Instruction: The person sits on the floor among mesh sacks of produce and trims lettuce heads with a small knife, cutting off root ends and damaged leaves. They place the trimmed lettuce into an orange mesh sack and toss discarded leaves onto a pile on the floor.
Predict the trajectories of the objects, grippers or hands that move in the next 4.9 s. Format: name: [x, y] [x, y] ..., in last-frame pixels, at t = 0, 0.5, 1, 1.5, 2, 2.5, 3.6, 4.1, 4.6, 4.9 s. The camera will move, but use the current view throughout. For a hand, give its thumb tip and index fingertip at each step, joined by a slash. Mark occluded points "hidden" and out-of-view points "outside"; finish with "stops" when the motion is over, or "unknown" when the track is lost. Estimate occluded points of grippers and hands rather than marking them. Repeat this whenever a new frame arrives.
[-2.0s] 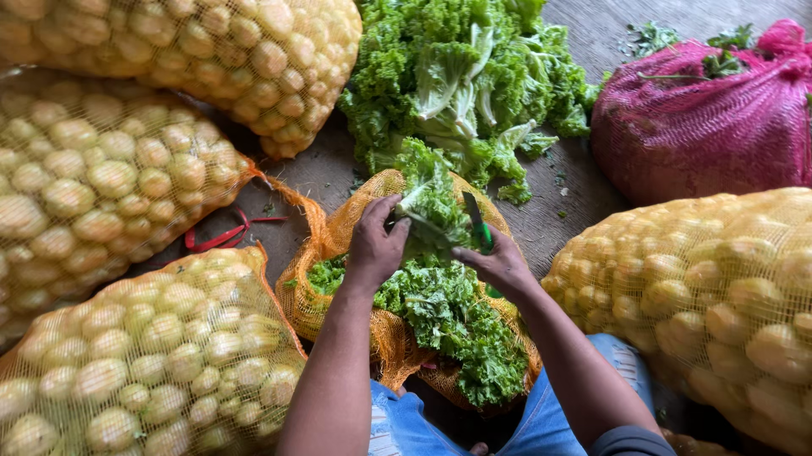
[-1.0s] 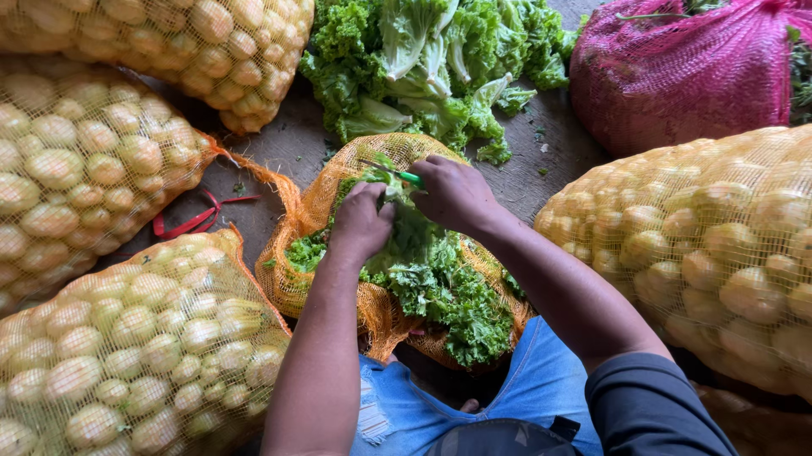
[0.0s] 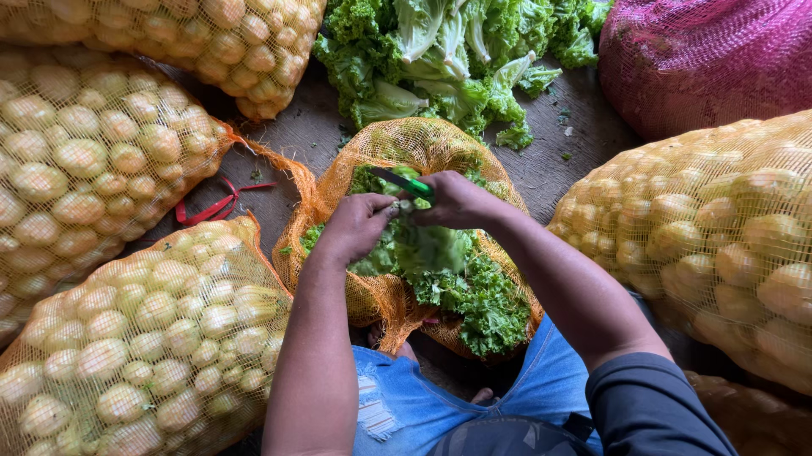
green-handled knife: [414, 186] [501, 85] [412, 262] [457, 209] [452, 198] [430, 210] [420, 191] [416, 195] [428, 196] [439, 188]
small green lettuce head: [419, 238] [468, 141] hidden hidden hidden hidden hidden hidden hidden hidden
small green lettuce head: hidden hidden [432, 245] [430, 242] [419, 250] [410, 251] [410, 246] [403, 249] [420, 255] [410, 254]
left hand: [398, 210]/[402, 204] [377, 212]/[357, 187] [362, 189]/[344, 174] [420, 232]/[416, 210] [414, 243]/[425, 215] [403, 246]/[412, 221] [411, 220]/[407, 217] [404, 213]/[394, 219] [415, 224]/[415, 226] [409, 221]/[405, 214]
right hand: [411, 223]/[402, 200] [480, 109]/[499, 120] [414, 287]/[409, 251] [440, 243]/[442, 212] [441, 233]/[438, 229] [432, 221]/[433, 215] [422, 203]/[426, 197] [406, 226]/[407, 214] [426, 225]/[421, 215] [435, 206]/[440, 202]

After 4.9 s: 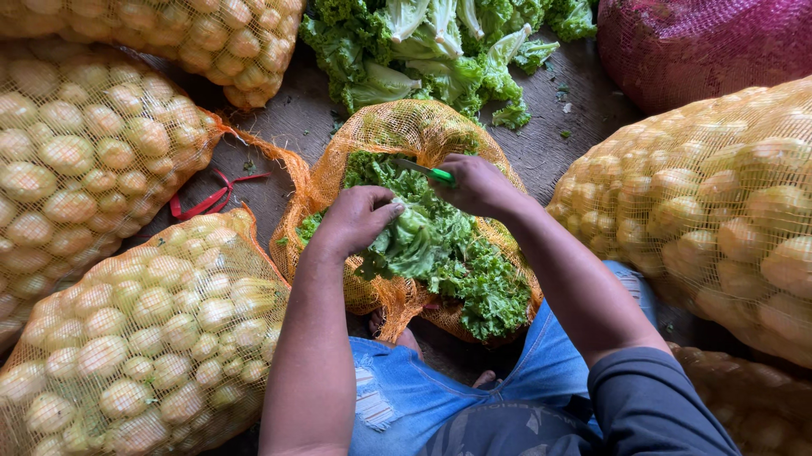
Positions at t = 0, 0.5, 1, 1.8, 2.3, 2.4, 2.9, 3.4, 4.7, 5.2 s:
green-handled knife: [434, 172] [427, 189] [432, 180] [430, 178] [428, 186] [423, 185] [409, 209] [427, 211] [423, 165] [412, 256]
small green lettuce head: [406, 241] [419, 241] [417, 235] [433, 247] [413, 248] [409, 248] [402, 252] [395, 239] hidden hidden
left hand: [403, 207]/[400, 200] [392, 207]/[395, 202] [412, 208]/[410, 203] [413, 216]/[417, 211] [403, 210]/[411, 203] [399, 210]/[401, 199] [401, 232]/[400, 212] [396, 216]/[381, 200] [327, 170]/[307, 158] [343, 169]/[328, 157]
right hand: [430, 190]/[435, 186] [427, 216]/[422, 205] [417, 206]/[418, 197] [434, 217]/[426, 211] [419, 222]/[415, 205] [414, 224]/[406, 199] [415, 225]/[408, 199] [421, 217]/[424, 210] [405, 189]/[413, 173] [407, 263]/[407, 255]

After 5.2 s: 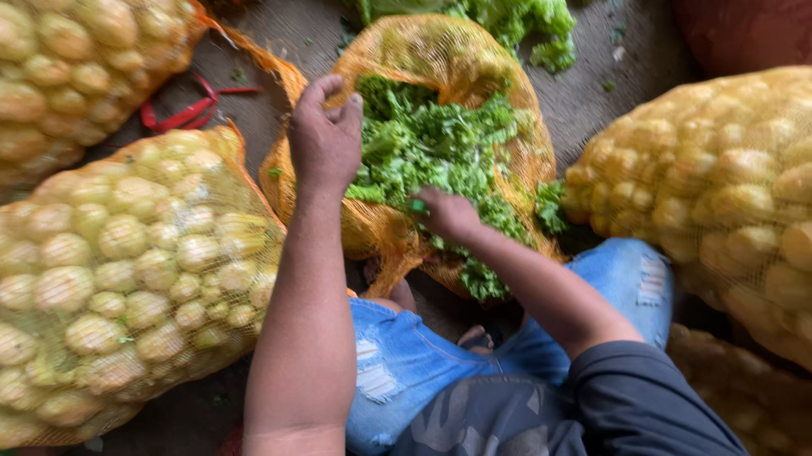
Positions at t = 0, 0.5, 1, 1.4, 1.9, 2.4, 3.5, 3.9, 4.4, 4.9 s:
green-handled knife: [417, 205] [460, 235] [493, 230] [487, 195] [536, 135] [485, 207] [466, 156] [448, 150] [425, 172] [414, 176]
large frilly lettuce head: [488, 253] [488, 253] [476, 246] [452, 222] [444, 172] [454, 163] [429, 174] [427, 175] [430, 148] [435, 157]
left hand: [356, 97]/[338, 78] [376, 101]/[360, 79] [393, 115]/[382, 93] [398, 111]/[387, 91] [394, 121]/[380, 99] [395, 124]/[385, 103] [415, 154]/[407, 124] [418, 168]/[418, 130] [390, 166]/[381, 145] [391, 175]/[387, 157]
right hand: [412, 213]/[412, 203] [480, 244]/[473, 222] [482, 233]/[478, 233] [486, 226]/[479, 206] [493, 144]/[501, 137] [461, 226]/[471, 207] [442, 174]/[451, 151] [444, 168]/[443, 140] [418, 179]/[428, 186] [406, 179]/[413, 196]

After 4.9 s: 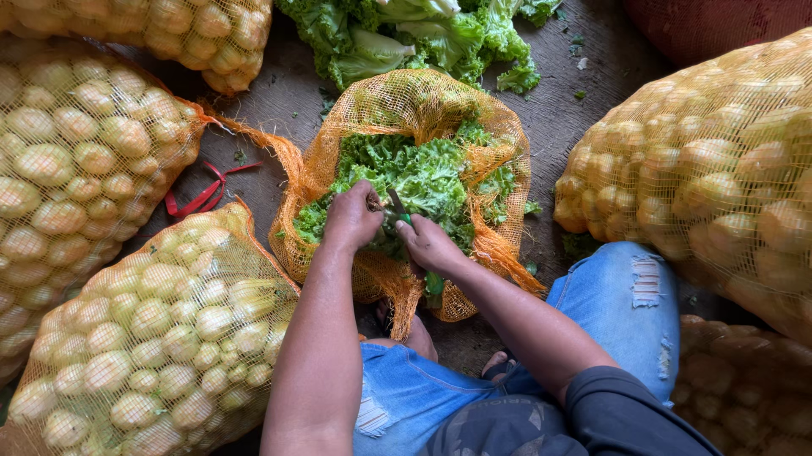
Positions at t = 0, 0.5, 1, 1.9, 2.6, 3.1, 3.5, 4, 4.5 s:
green-handled knife: [403, 217] [399, 221] [397, 219] [390, 215] [399, 229] [393, 237] [389, 263] [454, 221] [442, 202]
large frilly lettuce head: [419, 196] [422, 199] [420, 191] [416, 194] [426, 203] [423, 217] [424, 216] hidden hidden
left hand: [383, 219]/[377, 203] [376, 221]/[371, 205] [374, 215]/[365, 199] [377, 210]/[366, 196] [382, 212]/[376, 225] [380, 214]/[359, 213] [372, 196]/[377, 211] [369, 202]/[337, 182] [402, 186]/[383, 166]
right hand: [396, 221]/[407, 235] [389, 222]/[396, 242] [390, 222]/[390, 242] [380, 216]/[386, 231] [391, 236]/[396, 242] [385, 244]/[390, 251] [378, 263]/[382, 268] [437, 232]/[444, 226] [429, 203]/[432, 192]

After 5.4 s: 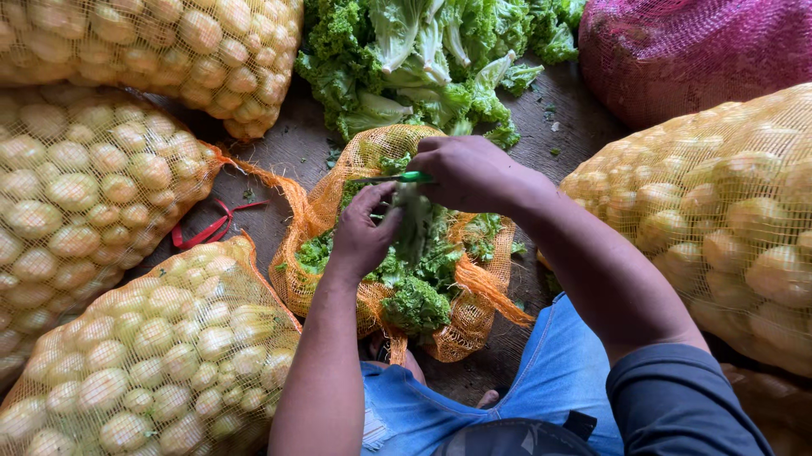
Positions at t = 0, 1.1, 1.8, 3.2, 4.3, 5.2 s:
green-handled knife: [406, 176] [402, 168] [395, 194] [445, 228] [430, 299] [480, 212]
small green lettuce head: [412, 218] [388, 222] [385, 233] [405, 248] hidden hidden
curly green lettuce head: [416, 305] [416, 305] [416, 305] [416, 305] [410, 306] [425, 211]
left hand: [404, 208]/[400, 187] [358, 208]/[365, 197] [365, 210]/[369, 201] [403, 238]/[392, 223] [360, 201]/[337, 183] [398, 216]/[393, 190]
right hand: [419, 193]/[420, 182] [421, 195]/[413, 183] [402, 227]/[402, 205] [443, 238]/[451, 242] [422, 319]/[426, 282] [458, 223]/[458, 220]

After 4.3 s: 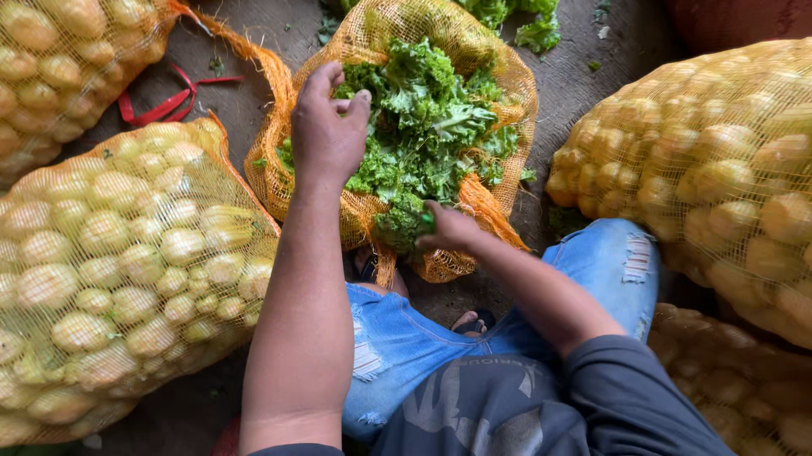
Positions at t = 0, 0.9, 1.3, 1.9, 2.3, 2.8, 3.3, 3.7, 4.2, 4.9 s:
green-handled knife: [425, 219] [503, 129] [474, 121] [420, 124] [437, 98] [445, 94] [454, 120] [478, 94] [505, 40] [445, 98]
curly green lettuce head: [403, 224] [446, 119] [432, 163] [407, 168] [428, 164] [436, 170] [415, 154] [430, 166] [407, 159] [396, 172]
left hand: [365, 94]/[337, 64] [413, 120]/[409, 85] [418, 129]/[415, 103] [409, 134]/[411, 116] [423, 155]/[413, 105] [413, 159]/[416, 129] [383, 130]/[384, 100] [423, 140]/[420, 106] [395, 129]/[397, 99] [389, 128]/[403, 118]
right hand: [414, 238]/[422, 200] [476, 139]/[475, 135] [455, 132]/[454, 97] [425, 145]/[424, 128] [446, 119]/[451, 117] [443, 125]/[441, 114] [427, 160]/[441, 146] [440, 117]/[444, 116] [472, 62]/[472, 76] [430, 143]/[435, 142]

